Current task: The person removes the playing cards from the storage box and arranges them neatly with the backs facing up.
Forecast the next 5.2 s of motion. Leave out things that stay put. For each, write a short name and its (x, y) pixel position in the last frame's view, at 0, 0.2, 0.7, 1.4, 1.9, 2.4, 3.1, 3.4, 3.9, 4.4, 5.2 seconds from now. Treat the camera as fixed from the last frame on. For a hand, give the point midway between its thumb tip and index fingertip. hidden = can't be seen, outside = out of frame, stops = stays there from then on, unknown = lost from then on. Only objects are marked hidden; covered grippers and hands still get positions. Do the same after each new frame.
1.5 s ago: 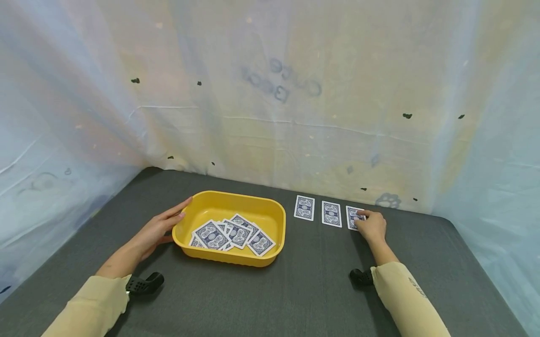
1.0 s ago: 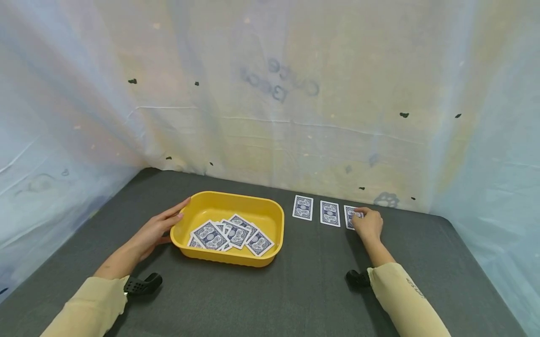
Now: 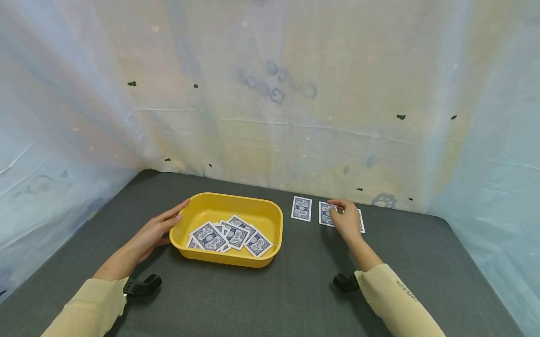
blue-backed playing card: (234, 234) (234, 234) (234, 234) (234, 234) (234, 234) (234, 234) (234, 234) (234, 234) (235, 235) (236, 235) (245, 232)
right hand: (328, 206) (323, 206) (311, 206) (290, 207) (274, 207) (254, 212) (234, 223) (230, 230) (230, 236) (235, 233) (243, 230)

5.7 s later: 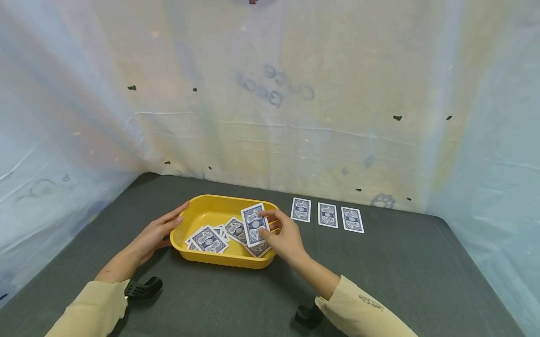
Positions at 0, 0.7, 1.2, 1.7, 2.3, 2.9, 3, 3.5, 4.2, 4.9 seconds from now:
blue-backed playing card: (256, 225) (279, 220) (293, 223) (304, 224) (319, 224) (333, 222) (336, 222) (344, 223) (359, 219) (372, 219)
right hand: (256, 225) (279, 221) (294, 224) (306, 225) (321, 224) (336, 223) (339, 223) (347, 223) (363, 220) (375, 219)

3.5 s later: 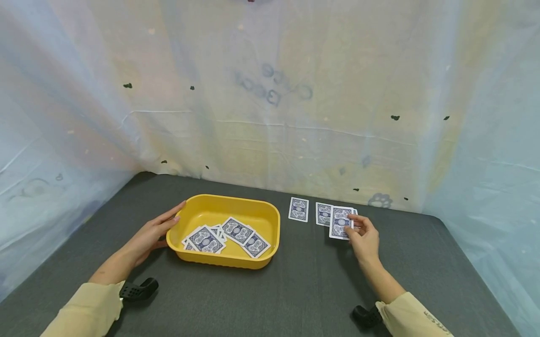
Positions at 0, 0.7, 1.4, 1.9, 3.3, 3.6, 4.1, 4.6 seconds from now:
blue-backed playing card: (342, 223) (356, 218) (370, 218) (374, 218) (374, 223) stops
right hand: (344, 223) (360, 220) (373, 219) (379, 219) (377, 224) (377, 225) (373, 221) (361, 216)

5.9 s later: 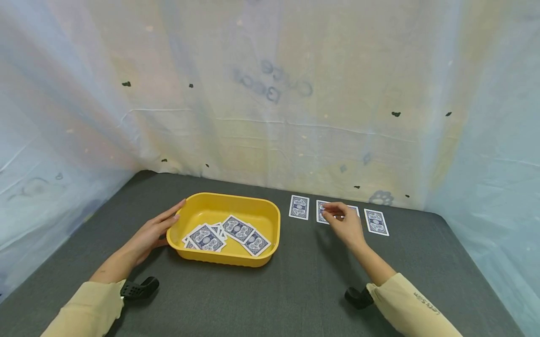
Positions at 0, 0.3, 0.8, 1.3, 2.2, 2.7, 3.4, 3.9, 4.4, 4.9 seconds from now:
blue-backed playing card: (237, 228) (237, 228) (237, 228) (237, 228) (237, 228) (237, 228) (237, 228) (240, 223) (245, 214) (255, 217)
right hand: (321, 210) (311, 209) (293, 206) (274, 203) (243, 213) (236, 224) (237, 233) (240, 221) (246, 210) (258, 208)

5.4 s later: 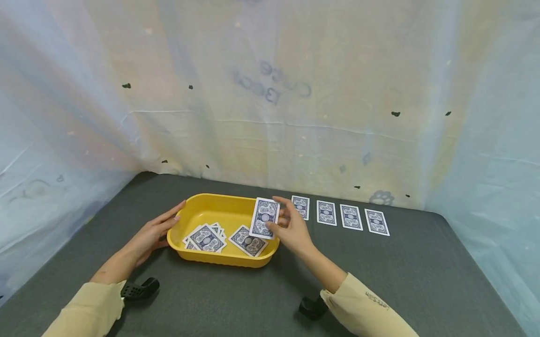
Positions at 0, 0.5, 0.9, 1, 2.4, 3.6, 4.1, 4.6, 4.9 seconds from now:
blue-backed playing card: (265, 218) (278, 218) (293, 218) (296, 219) (299, 237) stops
right hand: (265, 212) (278, 212) (294, 212) (297, 213) (301, 232) (287, 216) (265, 210) (245, 217) (238, 225)

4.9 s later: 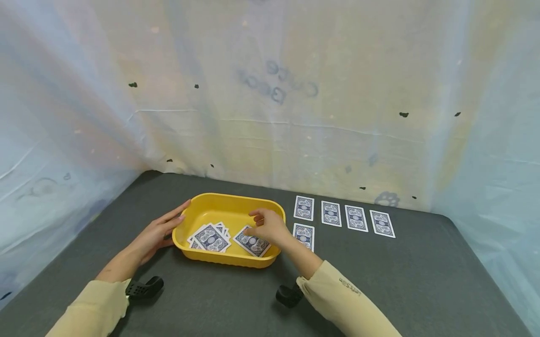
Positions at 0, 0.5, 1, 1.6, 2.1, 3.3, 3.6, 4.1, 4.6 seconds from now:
blue-backed playing card: (252, 241) (252, 241) (250, 242) (247, 240) (245, 230) (269, 228) (277, 230) (292, 232) (308, 237)
right hand: (242, 225) (243, 237) (245, 241) (244, 233) (243, 222) (270, 223) (279, 225) (294, 227) (310, 232)

